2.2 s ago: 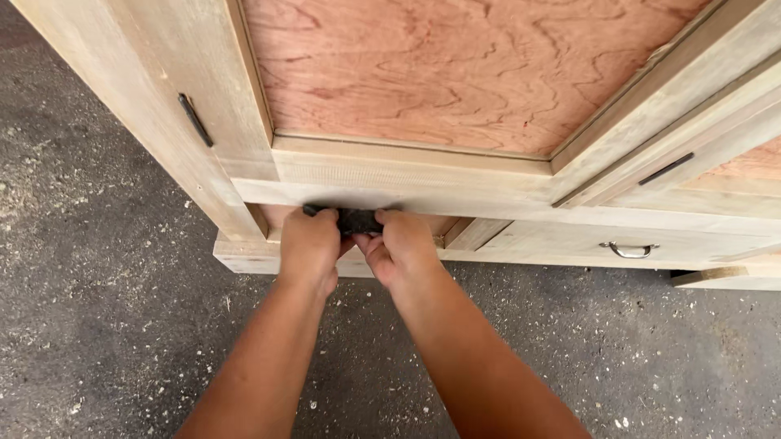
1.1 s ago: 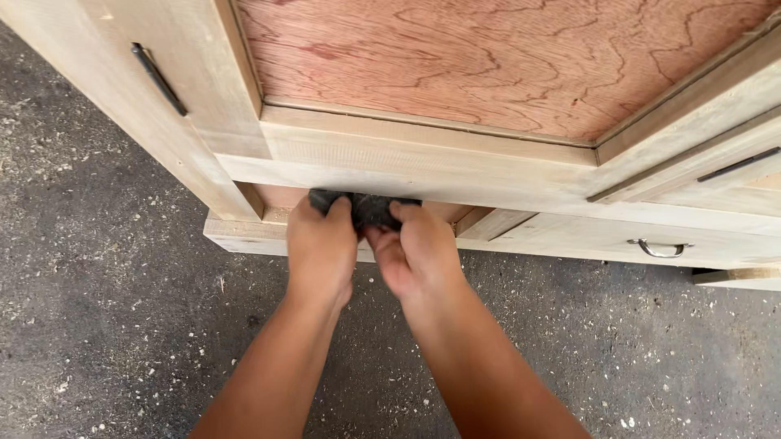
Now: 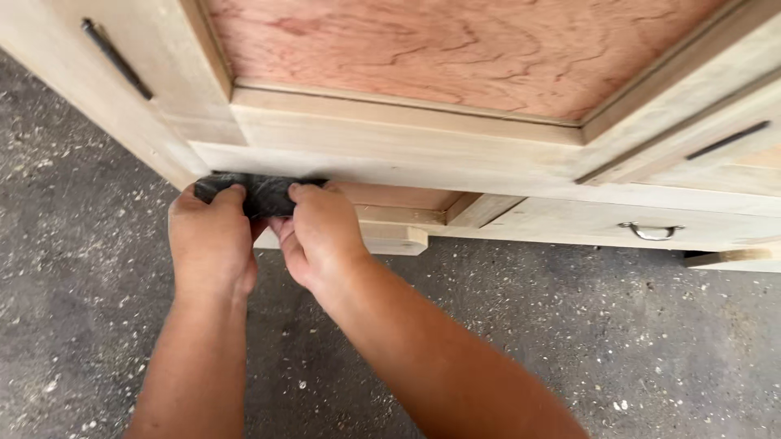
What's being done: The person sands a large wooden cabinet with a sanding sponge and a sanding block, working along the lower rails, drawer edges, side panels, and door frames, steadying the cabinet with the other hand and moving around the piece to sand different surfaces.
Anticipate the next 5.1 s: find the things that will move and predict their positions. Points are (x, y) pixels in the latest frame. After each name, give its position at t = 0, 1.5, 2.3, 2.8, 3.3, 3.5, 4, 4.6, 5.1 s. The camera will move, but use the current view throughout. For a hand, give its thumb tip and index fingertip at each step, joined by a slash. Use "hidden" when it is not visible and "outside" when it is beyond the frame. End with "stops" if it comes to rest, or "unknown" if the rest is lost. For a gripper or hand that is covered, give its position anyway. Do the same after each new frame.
folded black and yellow sandpaper: (261, 194) (195, 244) (258, 227) (427, 235) (392, 229) (413, 232) (428, 236) (455, 267) (454, 249)
left hand: (250, 192)/(255, 183) (224, 228)/(209, 217) (297, 237)/(301, 214) (403, 249)/(421, 227) (372, 247)/(380, 229) (381, 247)/(396, 225) (413, 253)/(419, 245) (384, 236)/(367, 250) (384, 238)/(375, 246)
right hand: (306, 190)/(308, 179) (267, 262)/(267, 255) (416, 280)/(414, 276) (434, 266)/(428, 265) (437, 273)/(432, 271) (459, 278)/(455, 273) (428, 284)/(450, 251) (472, 267)/(462, 262) (469, 236)/(461, 232)

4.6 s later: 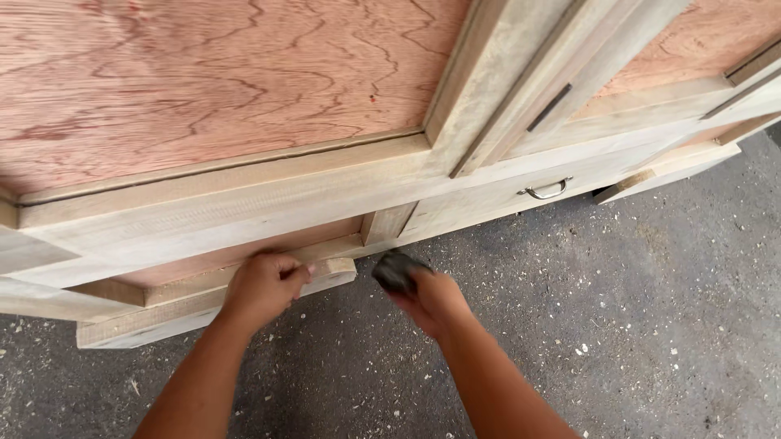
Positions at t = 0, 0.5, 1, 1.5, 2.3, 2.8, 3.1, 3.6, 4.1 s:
folded black and yellow sandpaper: (398, 272) (389, 257) (400, 234) (411, 229) (392, 231) (391, 231) (378, 231) (356, 233) (350, 237)
left hand: (314, 270)/(302, 288) (314, 272)/(309, 282) (316, 272)/(310, 274) (318, 273)/(310, 276) (319, 281)/(312, 282) (318, 279)/(309, 278) (317, 281)/(308, 281) (310, 288)/(303, 287) (306, 294)/(301, 290)
right hand: (413, 267)/(404, 265) (398, 239)/(391, 238) (414, 223)/(405, 215) (411, 228)/(418, 233) (404, 224)/(405, 229) (404, 228)/(396, 230) (392, 219)/(381, 219) (389, 220)/(375, 218) (377, 233)/(367, 223)

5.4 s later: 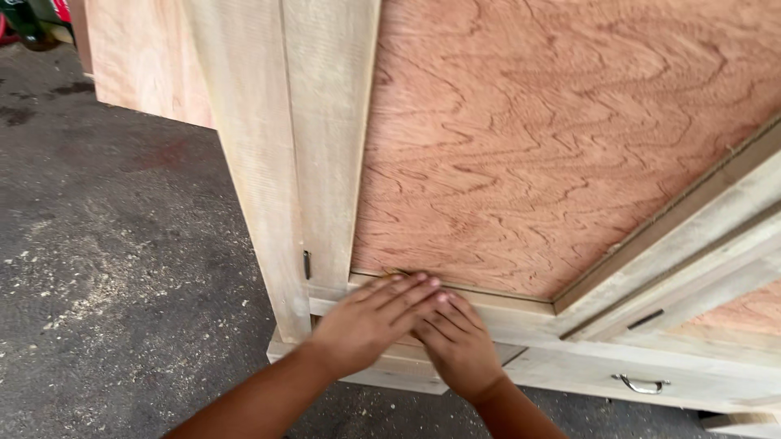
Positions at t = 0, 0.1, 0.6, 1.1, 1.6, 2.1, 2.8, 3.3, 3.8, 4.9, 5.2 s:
folded black and yellow sandpaper: (397, 273) (373, 264) (196, 195) (256, 303) (244, 30) (304, 107) (300, 285) (302, 285) (289, 265) (278, 121) (289, 12)
left hand: (400, 319)/(445, 292) (428, 324)/(475, 301) (245, 241)/(229, 189) (280, 301)/(290, 323) (247, 142)/(241, 92) (310, 186)/(317, 147) (282, 296)/(285, 269) (296, 283)/(264, 268) (298, 253)/(247, 222) (304, 122)/(207, 64) (359, 42)/outside
right hand: (427, 337)/(420, 322) (457, 346)/(451, 332) (390, 299)/(402, 254) (354, 304)/(380, 240) (350, 303)/(373, 238) (353, 301)/(378, 238) (353, 305)/(383, 234) (353, 304)/(383, 234) (351, 304)/(382, 236) (348, 298)/(369, 233) (351, 297)/(367, 233)

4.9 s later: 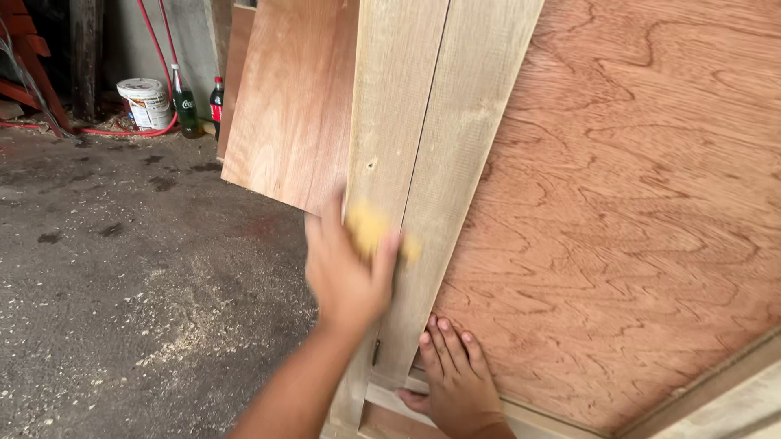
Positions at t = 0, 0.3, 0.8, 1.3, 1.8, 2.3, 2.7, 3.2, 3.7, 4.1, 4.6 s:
folded black and yellow sandpaper: (376, 232) (410, 178) (393, 247) (440, 118) outside outside (457, 159) (438, 152) (444, 136) (401, 299) (451, 257)
left hand: (395, 234)/(335, 188) (453, 195)/(388, 77) (430, 269)/(462, 235) (482, 168)/(546, 124) outside outside (473, 186)/(527, 149) (445, 195)/(491, 166) (446, 194)/(486, 185) (397, 336)/(434, 334) (402, 268)/(442, 265)
right hand: (400, 390)/(429, 330) (404, 391)/(428, 329) (418, 371)/(450, 327) (496, 252)/(558, 181) (566, 137)/(660, 43) (624, 33)/outside (585, 131)/(676, 25) (558, 218)/(618, 139) (488, 331)/(493, 298) (478, 383)/(480, 359) (427, 341)/(475, 295)

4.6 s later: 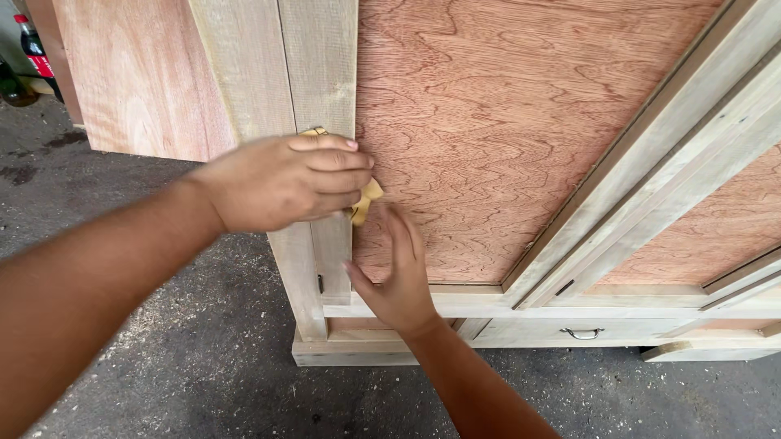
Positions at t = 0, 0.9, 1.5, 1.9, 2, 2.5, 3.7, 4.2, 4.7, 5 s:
folded black and yellow sandpaper: (358, 189) (384, 106) (372, 171) (366, 240) (369, 239) (372, 204) outside (369, 50) (349, 293) (367, 198)
left hand: (318, 210)/(351, 197) (311, 58)/outside (312, 121)/(291, 64) (311, 129)/(284, 74) (311, 148)/(268, 98) (313, 191)/(265, 154) (318, 198)/(274, 159) (301, 197)/(273, 159) (293, 203)/(264, 167) (288, 204)/(257, 168)
right hand: (356, 261)/(384, 216) (374, 159)/(375, 151) (378, 116)/(381, 129) (369, 250)/(363, 236) (367, 262)/(364, 249) (369, 220)/(366, 210) (343, 29)/outside (343, 102)/(324, 49) (339, 302)/(327, 274) (335, 238)/(338, 209)

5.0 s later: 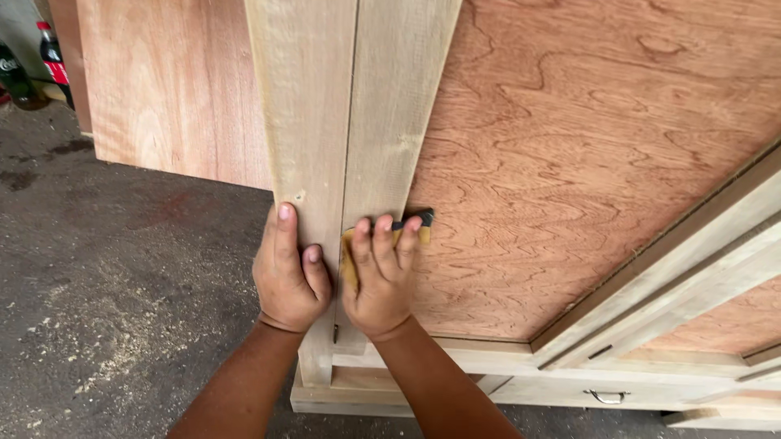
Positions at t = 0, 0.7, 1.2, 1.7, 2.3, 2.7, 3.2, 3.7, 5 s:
folded black and yellow sandpaper: (388, 237) (468, 339) (429, 345) (416, 329) (441, 333) (459, 334) (410, 330) (475, 330) outside
left hand: (310, 245)/(283, 206) (298, 241)/(263, 204) (330, 306)/(302, 272) (397, 367)/(410, 333) (416, 368)/(435, 349) (435, 367)/(451, 348) (381, 370)/(402, 345) (465, 327)/(462, 320) outside
right hand: (350, 278)/(357, 247) (441, 346)/(427, 334) (454, 354)/(440, 341) (417, 365)/(413, 343) (450, 368)/(445, 350) (469, 366)/(461, 347) (425, 365)/(416, 341) (557, 329)/(568, 298) unknown

